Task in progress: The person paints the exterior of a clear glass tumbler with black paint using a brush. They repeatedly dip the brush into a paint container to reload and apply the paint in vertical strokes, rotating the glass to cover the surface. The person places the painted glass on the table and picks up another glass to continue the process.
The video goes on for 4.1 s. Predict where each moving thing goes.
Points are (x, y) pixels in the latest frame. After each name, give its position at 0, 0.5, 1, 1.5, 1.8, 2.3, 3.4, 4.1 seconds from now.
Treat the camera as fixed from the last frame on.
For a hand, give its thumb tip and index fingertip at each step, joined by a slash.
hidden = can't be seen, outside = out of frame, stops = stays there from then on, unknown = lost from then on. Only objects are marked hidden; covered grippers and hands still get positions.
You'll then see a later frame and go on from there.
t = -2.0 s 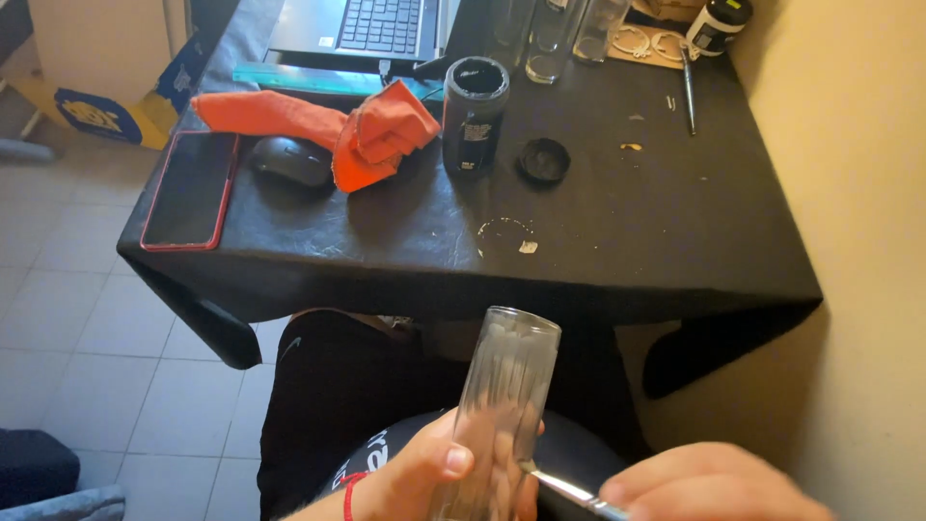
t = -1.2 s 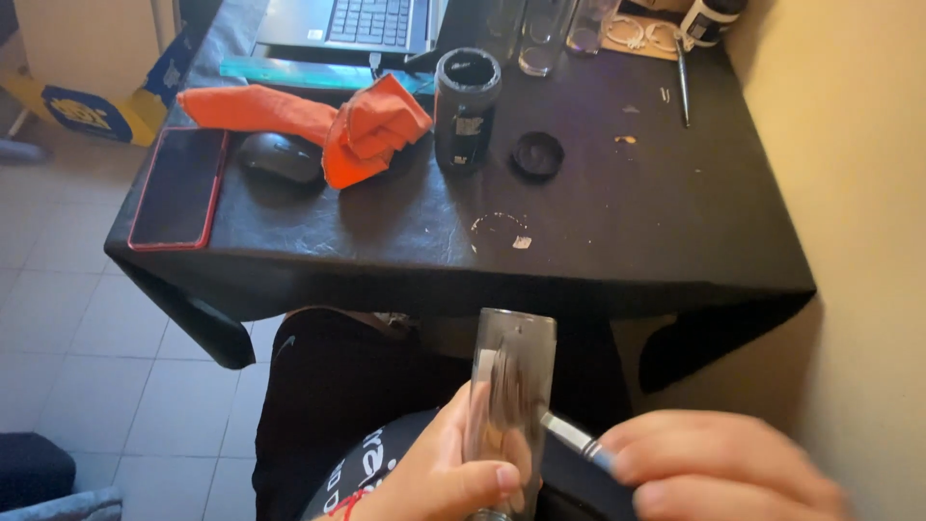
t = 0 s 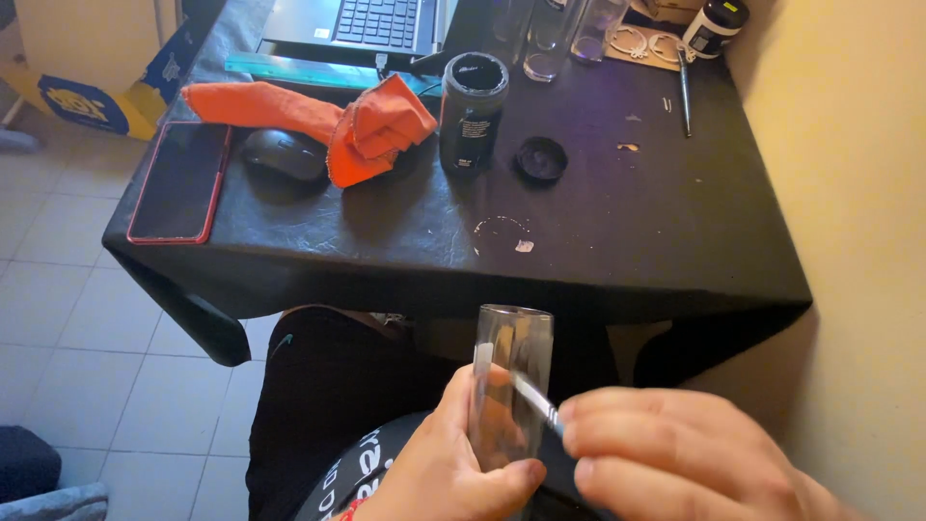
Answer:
tall clear glass tumbler: (509, 410) (507, 407) (496, 403) (433, 379) (433, 387) (453, 372) (691, 32) (697, 25)
flat paintbrush with black and blue handle: (566, 431) (586, 466) (761, 232) outside (702, 108) (745, 152) (819, 217) (816, 224)
left hand: (538, 466)/(517, 385) (535, 468)/(513, 384) (536, 491)/(523, 366) (426, 440)/(478, 359) (407, 423)/(482, 381) (410, 364)/(490, 360) (698, 82)/(680, 19) (660, 52)/(657, 14)
right hand: outside/(587, 470) outside (819, 237)/(838, 263) outside (754, 106)/(754, 109) (796, 150)/(796, 160) (803, 203)/(810, 206) (801, 213)/(808, 216)

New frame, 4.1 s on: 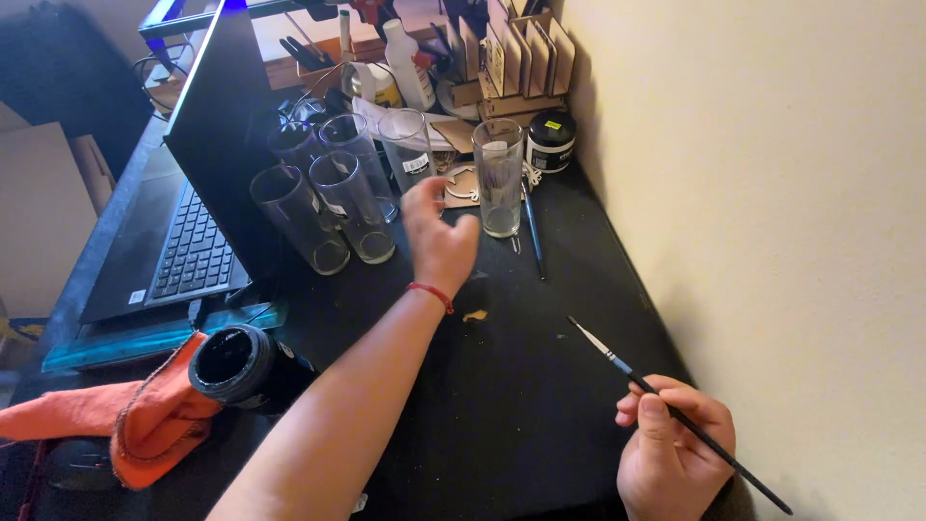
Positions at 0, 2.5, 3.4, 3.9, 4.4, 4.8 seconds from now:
tall clear glass tumbler: (409, 156) hidden outside outside outside outside
flat paintbrush with black and blue handle: (674, 411) (180, 323) (179, 338) (216, 285) (230, 354) outside
right hand: (652, 398)/(665, 398) (182, 353)/(185, 348) (177, 373)/(188, 367) (197, 298)/(209, 295) (220, 344)/(232, 356) outside

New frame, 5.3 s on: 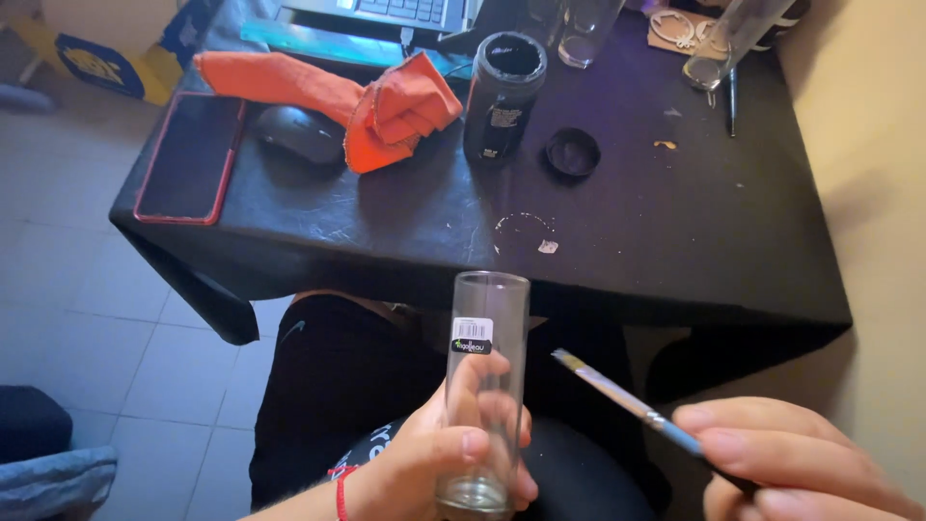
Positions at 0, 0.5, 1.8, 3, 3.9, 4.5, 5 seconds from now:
tall clear glass tumbler: (483, 394) (480, 420) (472, 414) (484, 423) stops
flat paintbrush with black and blue handle: (702, 453) (785, 487) (565, 459) (611, 442) (609, 437) (585, 476) (578, 496)
left hand: (485, 442)/(508, 374) (446, 411)/(512, 358) (457, 427)/(496, 331) (458, 446)/(521, 354) (451, 433)/(517, 351) (459, 429)/(515, 348) (463, 426)/(507, 346)
right hand: outside/(764, 491) outside/(828, 477) outside/(588, 496) outside/(645, 484) (658, 520)/(643, 477) outside/(628, 500) outside/(615, 519)

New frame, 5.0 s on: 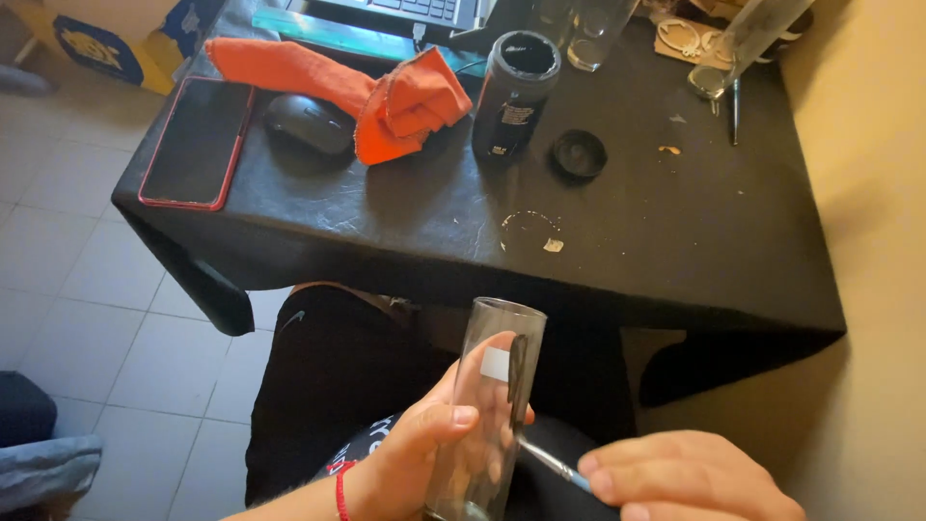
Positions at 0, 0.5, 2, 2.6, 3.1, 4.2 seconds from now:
tall clear glass tumbler: (486, 411) (484, 411) (505, 414) stops
flat paintbrush with black and blue handle: (590, 486) (599, 481) (683, 458) (607, 433) (597, 432) (575, 439)
left hand: (473, 418)/(514, 341) (466, 412)/(526, 347) (480, 391)/(516, 338) (471, 378)/(508, 337) (478, 379)/(511, 336) (478, 382)/(508, 336)
right hand: outside/(626, 509) outside/(647, 504) outside/(713, 485) (644, 512)/(633, 471) (637, 512)/(626, 472) (590, 505)/(586, 476)

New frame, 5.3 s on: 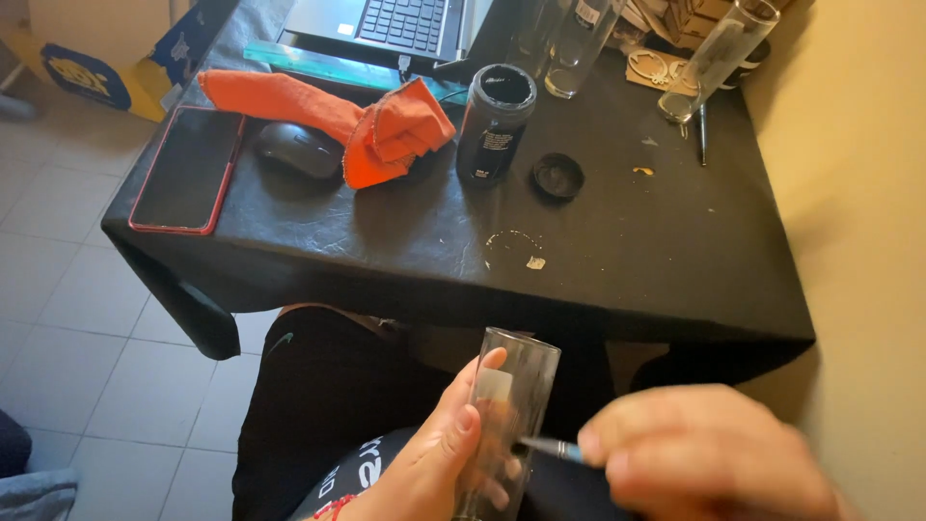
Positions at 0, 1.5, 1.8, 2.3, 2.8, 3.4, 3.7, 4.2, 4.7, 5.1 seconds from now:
tall clear glass tumbler: (502, 430) (483, 422) (479, 424) (478, 420) (471, 416) (476, 416) (477, 415) (480, 417) stops
flat paintbrush with black and blue handle: (593, 456) (576, 494) (697, 478) (656, 449) (603, 478) (592, 486) (624, 451) (604, 470) (619, 453) (630, 451)
left hand: (469, 403)/(503, 354) (443, 381)/(501, 349) (435, 379)/(503, 356) (434, 380)/(505, 359) (428, 372)/(518, 404) (435, 372)/(509, 366) (434, 372)/(503, 356) (441, 371)/(507, 358) (448, 369)/(510, 357) (450, 370)/(511, 356)
right hand: (650, 510)/(616, 482) outside/(599, 503) outside/(751, 518) (688, 507)/(703, 474) outside/(627, 494) outside/(623, 495) (652, 511)/(667, 480) (643, 519)/(645, 490) (642, 504)/(658, 478) (661, 501)/(676, 474)

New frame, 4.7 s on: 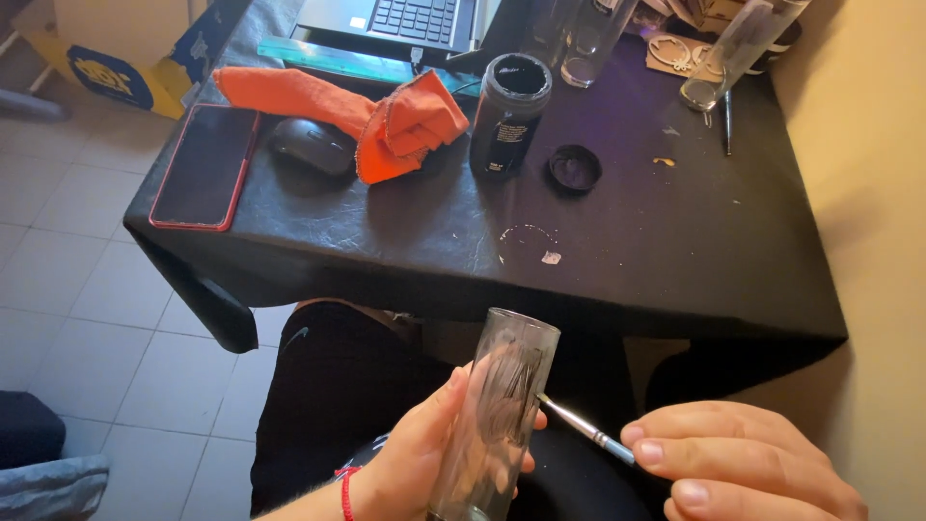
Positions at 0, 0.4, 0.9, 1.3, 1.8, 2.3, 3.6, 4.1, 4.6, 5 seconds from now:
flat paintbrush with black and blue handle: (637, 459) (648, 456) (665, 447) (702, 448) (574, 515) outside outside (656, 461) (785, 418) (811, 430)
left hand: (460, 368)/(523, 356) (462, 369)/(524, 355) (460, 371)/(524, 357) (443, 372)/(536, 392) (446, 371)/(534, 412) (445, 370)/(535, 407) (445, 370)/(535, 434) (449, 370)/(536, 430) (447, 369)/(536, 400) (503, 444)/(533, 345)
right hand: (661, 512)/(678, 486) (681, 509)/(697, 482) (707, 506)/(718, 472) (745, 501)/(769, 488) outside/(575, 510) outside/(636, 501) outside (691, 487)/(688, 467) (842, 442)/(841, 424) (880, 465)/(873, 435)

